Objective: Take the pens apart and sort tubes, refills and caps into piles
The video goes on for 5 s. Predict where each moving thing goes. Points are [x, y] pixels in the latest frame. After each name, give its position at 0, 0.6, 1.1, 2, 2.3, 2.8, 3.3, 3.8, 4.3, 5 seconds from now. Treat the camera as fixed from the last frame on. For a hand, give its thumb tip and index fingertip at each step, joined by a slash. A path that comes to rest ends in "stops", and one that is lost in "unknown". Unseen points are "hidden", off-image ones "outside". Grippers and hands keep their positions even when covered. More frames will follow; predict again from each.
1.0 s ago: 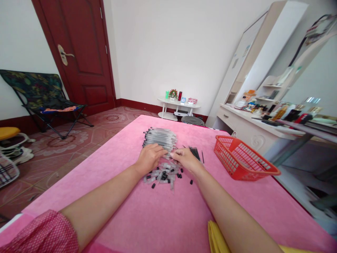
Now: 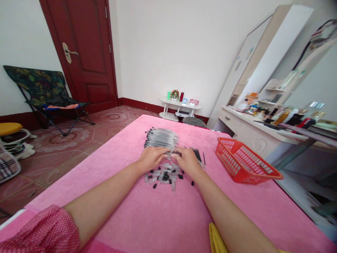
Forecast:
clear plastic pen: [164, 153] [158, 150] [160, 151] [160, 150] [160, 151] [160, 147] [159, 137] [159, 144] [161, 144] [163, 143]
left hand: [166, 155]/[168, 155] [159, 147]/[159, 154] [161, 151]/[160, 156] [162, 151]/[161, 157] [162, 151]/[161, 156] [162, 149]/[161, 155] [158, 137]/[157, 136] [157, 139]/[154, 136] [156, 140]/[155, 140] [160, 142]/[158, 141]
right hand: [173, 156]/[173, 158] [175, 157]/[174, 156] [195, 172]/[197, 175] [248, 200]/[251, 212] [224, 186]/[222, 184] [178, 137]/[177, 141] [171, 143]/[168, 150] [169, 148]/[170, 154] [171, 148]/[171, 154] [175, 148]/[175, 151]

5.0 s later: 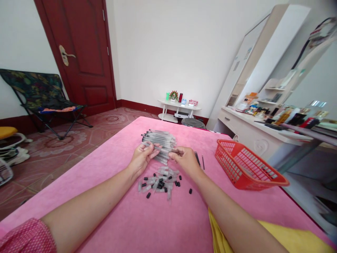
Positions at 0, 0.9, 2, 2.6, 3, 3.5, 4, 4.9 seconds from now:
clear plastic pen: [158, 148] [157, 151] [155, 151] [147, 146] [160, 152] [234, 140] hidden hidden
clear plastic pen: hidden hidden hidden hidden hidden hidden [148, 156] [164, 159]
black ink refill: hidden hidden [172, 159] [186, 156] hidden hidden hidden hidden
left hand: [155, 146]/[152, 145] [154, 147]/[152, 146] [153, 146]/[152, 146] [146, 142]/[146, 144] [160, 154]/[158, 150] [160, 154]/[160, 151] [158, 160]/[159, 158] [163, 162]/[169, 159]
right hand: [170, 153]/[171, 156] [169, 157]/[170, 159] [164, 162]/[168, 158] [194, 161]/[197, 163] [169, 163]/[168, 153] [232, 144]/[235, 144] [194, 149]/[192, 149] [169, 163]/[175, 171]

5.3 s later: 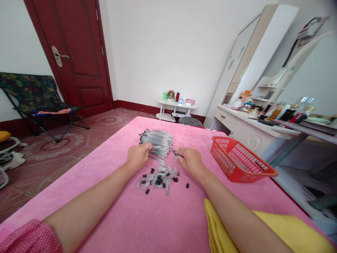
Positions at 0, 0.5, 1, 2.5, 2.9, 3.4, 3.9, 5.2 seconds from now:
clear plastic pen: [158, 148] [149, 144] [157, 150] [157, 151] [157, 151] [157, 151] [154, 150] [170, 143]
left hand: [151, 149]/[153, 152] [148, 138]/[143, 138] [155, 144]/[153, 144] [156, 146]/[152, 145] [156, 146]/[153, 146] [156, 147]/[152, 146] [154, 145]/[151, 146] [159, 149]/[159, 148]
right hand: [175, 158]/[175, 159] [166, 160]/[165, 160] [170, 156]/[170, 160] [168, 158]/[168, 157] [169, 157]/[169, 161] [170, 160]/[170, 159] [165, 163]/[168, 162] [182, 149]/[178, 144]

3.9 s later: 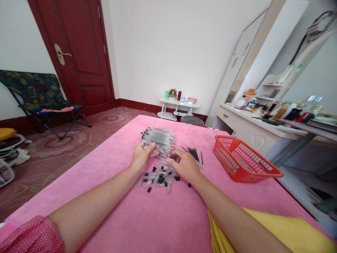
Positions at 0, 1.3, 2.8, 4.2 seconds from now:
clear plastic pen: [156, 148] [172, 141] hidden hidden
left hand: [156, 144]/[153, 144] [161, 148]/[161, 146] [165, 159]/[168, 156] [164, 161]/[163, 162]
right hand: [167, 161]/[170, 160] [184, 147]/[181, 142] [170, 160]/[173, 166] [173, 162]/[172, 162]

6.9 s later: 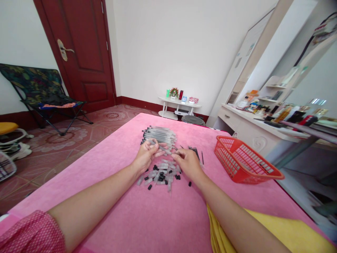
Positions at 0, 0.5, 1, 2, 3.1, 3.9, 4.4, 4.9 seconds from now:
clear plastic pen: [161, 148] [161, 148] [155, 146] [149, 142] [163, 147] [182, 147] [237, 155] hidden
black ink refill: hidden hidden [172, 156] [189, 150] hidden hidden hidden hidden
left hand: [160, 145]/[157, 143] [160, 145]/[157, 143] [157, 142]/[155, 142] [150, 138]/[149, 139] [165, 145]/[165, 145] [182, 160]/[180, 147] [188, 194]/[195, 180] [188, 193]/[196, 180]
right hand: [172, 155]/[172, 158] [171, 156]/[172, 155] [173, 160]/[176, 159] [200, 156]/[199, 158] [180, 152]/[179, 143] [188, 153]/[185, 145] [237, 154]/[238, 156] [229, 153]/[225, 153]

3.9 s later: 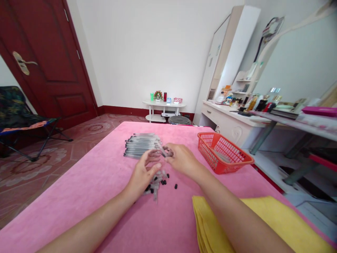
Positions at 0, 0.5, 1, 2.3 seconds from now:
clear plastic pen: [162, 151] [216, 148] hidden hidden
pile of clear and black pen caps: [155, 183] [147, 182] stops
left hand: [162, 165]/[160, 152] [172, 197]/[179, 181] [172, 196]/[180, 181] [135, 194]/[144, 182]
right hand: [168, 157]/[165, 149] [216, 147]/[217, 149] [210, 147]/[207, 148] [156, 171]/[152, 166]

